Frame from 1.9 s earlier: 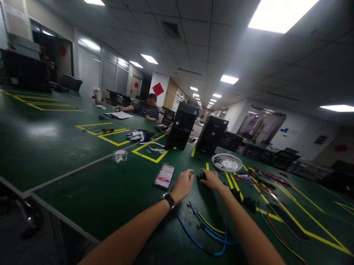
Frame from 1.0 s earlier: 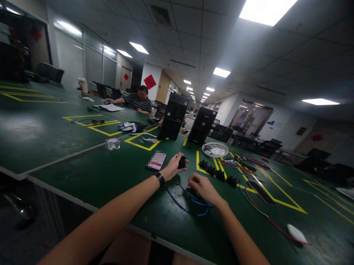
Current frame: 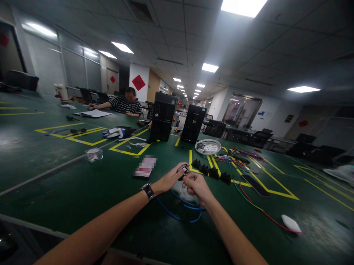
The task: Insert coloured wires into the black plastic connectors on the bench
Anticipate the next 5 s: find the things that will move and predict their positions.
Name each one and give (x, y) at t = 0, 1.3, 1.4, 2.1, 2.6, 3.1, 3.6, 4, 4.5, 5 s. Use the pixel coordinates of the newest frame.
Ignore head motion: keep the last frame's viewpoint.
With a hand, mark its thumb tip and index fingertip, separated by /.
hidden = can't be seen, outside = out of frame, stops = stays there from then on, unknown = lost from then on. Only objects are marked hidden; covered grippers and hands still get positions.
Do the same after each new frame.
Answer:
black plastic connector: (182, 173) (181, 168) (181, 168) (169, 164) (176, 167) (178, 166) (174, 165) (170, 144) (180, 159) hidden
short yellow-green wire: (187, 174) hidden hidden (186, 169) (181, 175) (181, 177) (177, 180) (196, 167) (203, 190) (195, 189)
left hand: (185, 169)/(191, 165) (181, 162)/(183, 159) (183, 163)/(184, 159) (167, 154)/(171, 155) (175, 157)/(177, 157) (184, 173)/(180, 161) (180, 164)/(179, 163) (170, 137)/(170, 139) (183, 150)/(181, 154) (199, 168)/(200, 160)
right hand: (183, 176)/(188, 180) (184, 173)/(181, 180) (185, 174)/(182, 181) (189, 172)/(184, 177) (183, 177)/(178, 182) (183, 179)/(179, 185) (180, 181)/(175, 187) (195, 170)/(190, 175) (177, 190)/(177, 186) (188, 180)/(185, 178)

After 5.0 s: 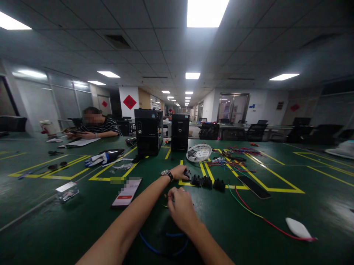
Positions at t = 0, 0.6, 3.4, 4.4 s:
black plastic connector: (186, 175) (161, 181) (182, 169) hidden
short yellow-green wire: (183, 207) (175, 208) stops
left hand: (188, 179)/(188, 170) (170, 192)/(161, 173) (185, 157)/(182, 161) unknown
right hand: (172, 197)/(169, 196) (171, 191)/(170, 183) (158, 229)/(162, 217) (188, 177)/(186, 180)

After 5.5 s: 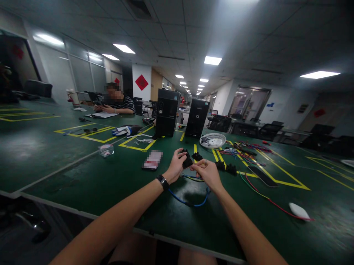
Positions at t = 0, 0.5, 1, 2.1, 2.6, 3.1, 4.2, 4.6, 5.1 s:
black plastic connector: (186, 160) (189, 161) (186, 159) (185, 155) (177, 159) hidden (206, 159) stops
black plastic connector: (220, 166) (220, 166) (220, 166) (220, 166) (220, 166) (220, 166) (217, 162) (187, 156) (166, 153)
long blue wire: (189, 204) (189, 204) (189, 204) (190, 205) (187, 203) (186, 202) (189, 205) (189, 205) (197, 190)
left hand: (186, 156)/(183, 149) (191, 162)/(193, 151) (194, 165)/(190, 152) (190, 160)/(183, 144) (173, 149)/(172, 145) unknown
right hand: (192, 165)/(196, 167) (191, 169)/(193, 171) (192, 171)/(191, 168) (192, 166)/(193, 174) (186, 168)/(185, 173) (187, 169)/(187, 173) (216, 167)/(215, 155) (192, 161)/(191, 148) (166, 187)/(168, 185)

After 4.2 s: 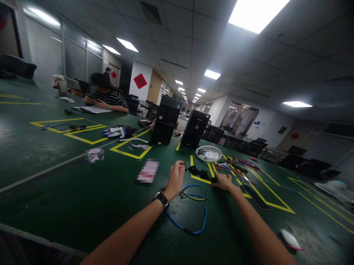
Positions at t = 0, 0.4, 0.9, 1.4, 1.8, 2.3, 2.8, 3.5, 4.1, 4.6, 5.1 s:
black plastic connector: (214, 180) (190, 174) (167, 168) (177, 173) (180, 174) (186, 179) (153, 162) (203, 183) (213, 179) stops
long blue wire: (188, 232) (188, 232) (197, 215) (205, 199) (207, 199) (209, 196) (208, 207) (208, 229) stops
left hand: (184, 166)/(185, 165) (184, 164)/(189, 168) (163, 156)/(171, 159) (175, 163)/(180, 163) (178, 166)/(183, 164) (185, 168)/(189, 169) (151, 153)/(159, 155) (196, 181)/(196, 175) (196, 206)/(199, 201) (194, 211)/(197, 204) (198, 198)/(206, 193)
right hand: (212, 184)/(211, 171) (191, 178)/(192, 163) (163, 208)/(164, 205) (182, 180)/(181, 182) (181, 180)/(181, 185) (182, 180)/(179, 187) (206, 174)/(204, 184) (200, 188)/(200, 173) (217, 179)/(218, 171) (242, 195)/(242, 195) (228, 192)/(229, 185)

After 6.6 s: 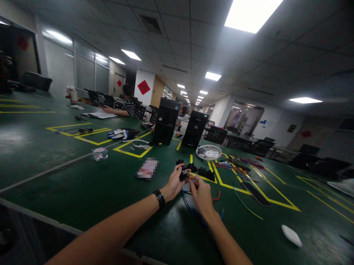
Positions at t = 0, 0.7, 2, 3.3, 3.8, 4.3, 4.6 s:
black plastic connector: (180, 163) (180, 163) (180, 163) (180, 163) (180, 163) (188, 167) (193, 169)
black plastic connector: (192, 168) (192, 168) (192, 168) (192, 168) (192, 168) (194, 170) (199, 172)
black plastic connector: (184, 174) (183, 174) (173, 167) (224, 179) (220, 178) (218, 178) (221, 179)
red wire: (216, 198) (216, 205) (204, 177) (214, 197) stops
left hand: (181, 165)/(184, 165) (185, 170)/(184, 165) (168, 156)/(172, 159) (197, 199)/(198, 190) (196, 189)/(196, 188) (190, 171)/(190, 163) (195, 172)/(193, 168)
right hand: (191, 180)/(188, 179) (189, 183)/(187, 182) (205, 178)/(201, 181) (222, 184)/(226, 175) (220, 179)/(223, 172) (217, 185)/(216, 175) (224, 184)/(223, 175)

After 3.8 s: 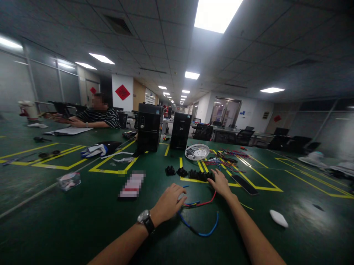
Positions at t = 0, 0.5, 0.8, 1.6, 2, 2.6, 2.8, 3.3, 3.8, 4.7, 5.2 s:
black plastic connector: (170, 171) (178, 172) (183, 173) (172, 174) (170, 175) (164, 173) (165, 174) (165, 176) stops
black plastic connector: (181, 172) (184, 174) (189, 175) stops
long yellow-green wire: (247, 206) (247, 206) (247, 206) (231, 173) (196, 175) (176, 187) (180, 189) hidden hidden hidden hidden
left hand: (186, 197)/(187, 195) (180, 176)/(180, 167) (185, 176)/(183, 172) (174, 182)/(174, 172) (172, 179)/(165, 172) (167, 177)/(164, 171) (170, 179)/(165, 172) (172, 180)/(165, 173) (169, 182)/(163, 172) (164, 180)/(162, 171) (165, 180)/(163, 172)
right hand: (210, 178)/(212, 169) (208, 185)/(206, 174) (215, 182)/(213, 172) (228, 174)/(227, 172) (197, 174)/(194, 172) (182, 187)/(179, 183) (181, 190)/(178, 184) (179, 194)/(175, 187) stops

